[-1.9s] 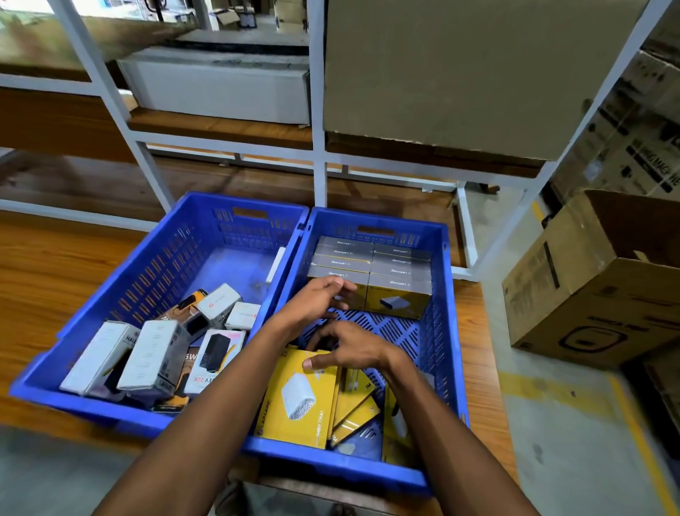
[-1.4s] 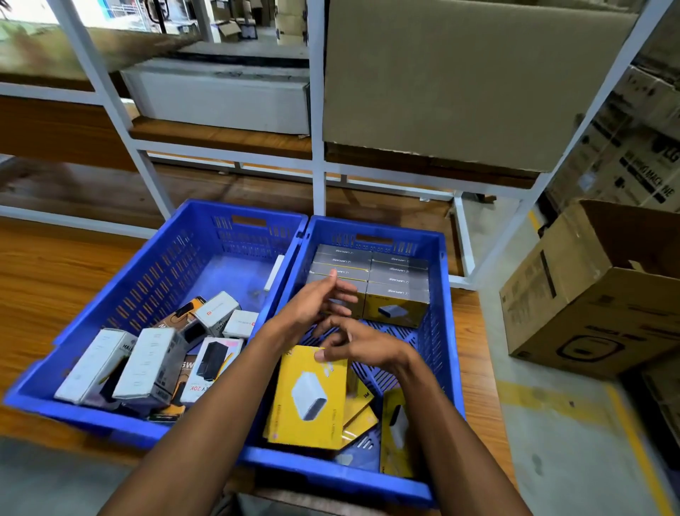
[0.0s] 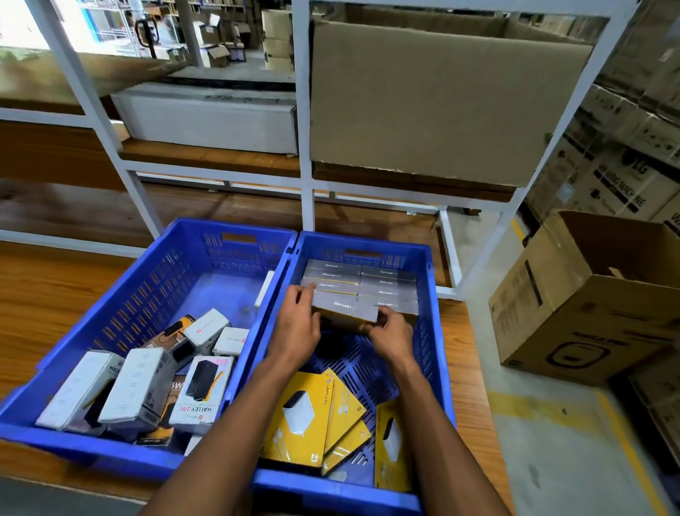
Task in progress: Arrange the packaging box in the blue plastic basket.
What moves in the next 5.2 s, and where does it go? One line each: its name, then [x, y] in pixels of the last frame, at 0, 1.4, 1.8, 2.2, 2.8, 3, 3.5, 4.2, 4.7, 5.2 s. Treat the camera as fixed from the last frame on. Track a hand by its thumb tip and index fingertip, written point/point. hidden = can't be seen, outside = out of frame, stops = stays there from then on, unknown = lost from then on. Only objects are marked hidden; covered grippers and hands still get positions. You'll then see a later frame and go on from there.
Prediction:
yellow and grey product box: [345, 310] [328, 322] stops
yellow and grey product box: [299, 417] [299, 417] [298, 411] [343, 370] [362, 328] [371, 326] [381, 312] [382, 314] [379, 322] [390, 330]
left hand: [316, 313]/[312, 283] [321, 325]/[334, 328] [314, 303]/[330, 313] [349, 321]/[345, 321] [345, 316]/[341, 306] [354, 319]/[348, 305] [361, 320]/[356, 304] [353, 327]/[352, 307] [360, 354]/[360, 348] [362, 358]/[360, 348]
right hand: [361, 325]/[371, 312] [322, 367]/[327, 373] [298, 377]/[321, 377] [340, 329]/[345, 327] [370, 315]/[375, 300] [385, 321]/[384, 291] [404, 315]/[394, 287] [403, 334]/[398, 310] [403, 331]/[397, 319] [392, 351]/[393, 335]

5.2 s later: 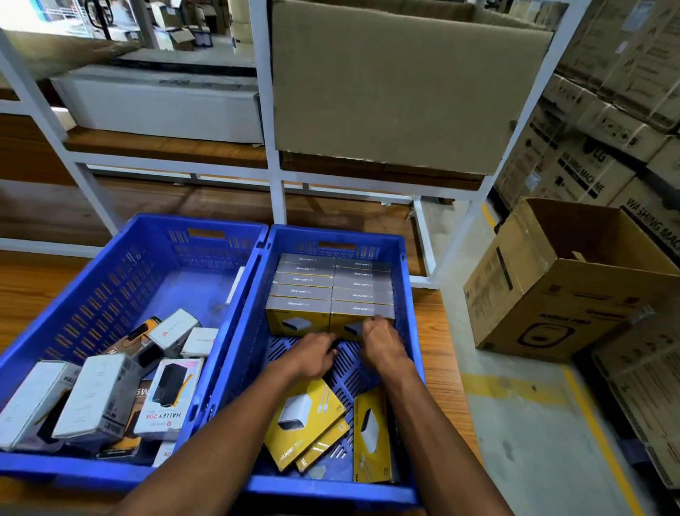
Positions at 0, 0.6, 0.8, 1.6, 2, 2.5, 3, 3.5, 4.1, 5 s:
yellow and grey product box: [299, 417] [285, 435] [279, 452] [294, 393] [304, 368] [302, 362] [267, 362] stops
yellow and grey product box: [323, 444] [323, 444] [323, 444] [323, 444] [323, 444] [323, 444] [323, 444] [297, 442] [304, 457] [332, 360]
left hand: [337, 351]/[336, 341] [314, 399]/[313, 370] [314, 394]/[315, 376] [295, 321]/[305, 314] [285, 320]/[286, 300] [278, 335]/[289, 310] [288, 368]/[288, 358] [300, 376]/[291, 375] [321, 380]/[302, 388] [317, 319]/[318, 300]
right hand: [367, 342]/[368, 326] [320, 380]/[327, 377] [313, 406]/[318, 389] [331, 349]/[331, 338] [353, 337]/[347, 322] [343, 342]/[344, 321] [334, 354]/[327, 335] [320, 373]/[327, 377] [331, 383]/[319, 376] [350, 329]/[342, 293]

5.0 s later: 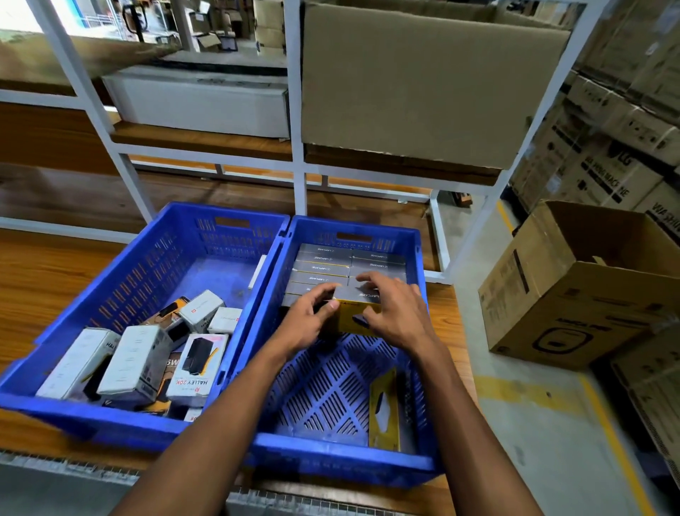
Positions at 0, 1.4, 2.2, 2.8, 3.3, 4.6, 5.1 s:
yellow and grey product box: [355, 311] [363, 312] [363, 318] [374, 314] stops
yellow and grey product box: [386, 412] [386, 412] [383, 417] [354, 351] [343, 323] [312, 322] [313, 320]
left hand: [335, 302]/[337, 285] [337, 314]/[343, 301] [383, 408]/[389, 374] [343, 335]/[343, 316] [321, 315]/[325, 295] [317, 349]/[313, 332] [315, 356]/[312, 334]
right hand: [366, 311]/[360, 277] [392, 329]/[387, 307] [387, 325]/[380, 314] [376, 302]/[372, 310] [370, 312]/[379, 312] [347, 339]/[366, 336] [345, 340]/[366, 331]

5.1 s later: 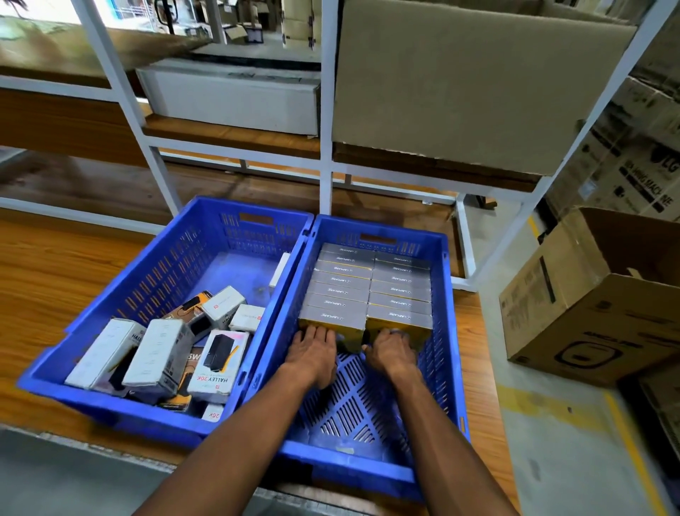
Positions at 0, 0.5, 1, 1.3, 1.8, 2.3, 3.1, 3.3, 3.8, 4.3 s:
small white charger box: [279, 270] [279, 270] [279, 270] [279, 270] [279, 270] [272, 260] [272, 254] [252, 259] [216, 229] [207, 212]
left hand: [334, 360]/[332, 337] [330, 359]/[338, 335] [326, 332]/[334, 330] [276, 310]/[288, 307] [186, 312]/[196, 308] [207, 272]/[214, 267] [214, 273]/[222, 269] [212, 263]/[219, 258] [221, 235]/[220, 220] [223, 238]/[215, 212]
right hand: [365, 345]/[386, 337] [370, 348]/[364, 352] [341, 330]/[354, 339] [306, 308]/[306, 306] [222, 310]/[222, 301] [249, 279]/[270, 261] [263, 277]/[283, 247] [252, 264]/[279, 244] [239, 244]/[257, 231] [234, 245]/[262, 217]

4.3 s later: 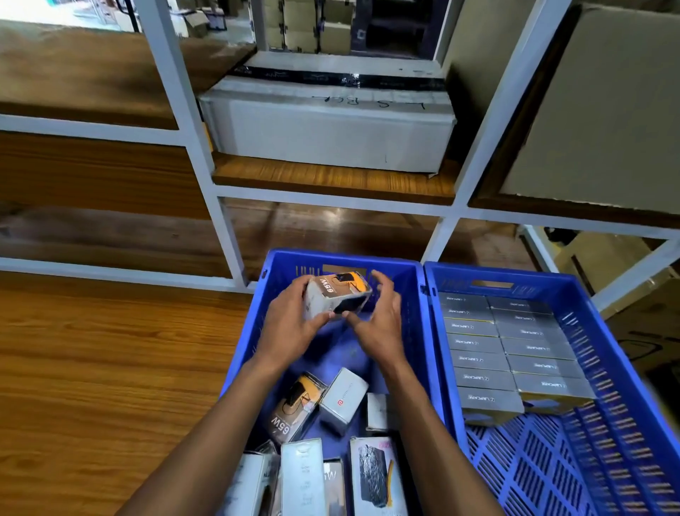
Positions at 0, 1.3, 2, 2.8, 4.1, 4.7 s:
small white charger box: [337, 294] [298, 289] [288, 305] stops
small white charger box: [342, 398] [342, 398] [337, 348] [336, 305] [328, 289] [313, 283]
left hand: [335, 312]/[316, 278] [310, 315]/[305, 309] [330, 329]/[330, 334] [311, 296]/[310, 283] [337, 321]/[340, 332] [317, 311]/[329, 318]
right hand: [343, 316]/[370, 277] [326, 348]/[328, 320] [348, 358]/[349, 310] [347, 314]/[350, 309] [341, 317]/[346, 308] [323, 304]/[330, 288]

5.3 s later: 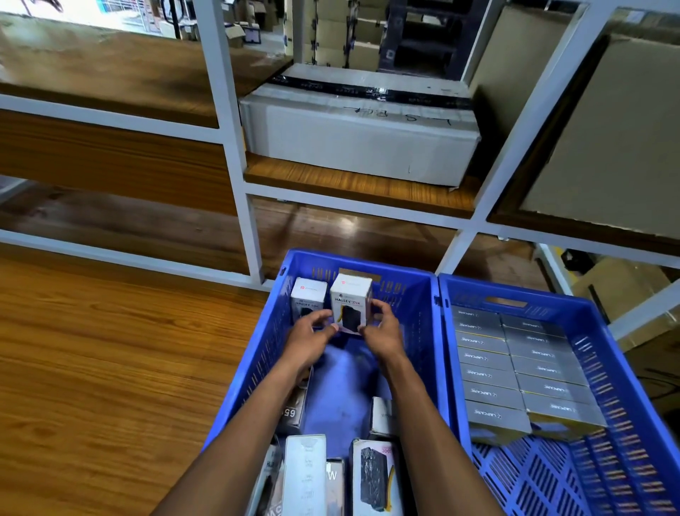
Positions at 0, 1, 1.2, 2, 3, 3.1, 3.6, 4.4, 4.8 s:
small white charger box: [351, 303] [339, 305] [338, 305] [342, 316] stops
small white and orange charger box: [295, 402] [295, 402] [295, 402] [295, 402] [312, 365] [342, 344] [344, 332] [374, 309] [376, 312]
left hand: [338, 328]/[334, 314] [323, 332]/[323, 315] [322, 334]/[316, 309] [311, 344]/[328, 323] [306, 332]/[319, 321] [318, 326]/[325, 319] [336, 329]/[332, 307] [328, 339]/[333, 331] [327, 343]/[333, 334]
right hand: [357, 330]/[366, 303] [347, 315]/[356, 321] [349, 323]/[355, 321] [346, 345]/[345, 334] [315, 342]/[328, 332] [345, 314]/[340, 325] [361, 304]/[342, 321] [376, 324]/[395, 305] [374, 330]/[392, 320]

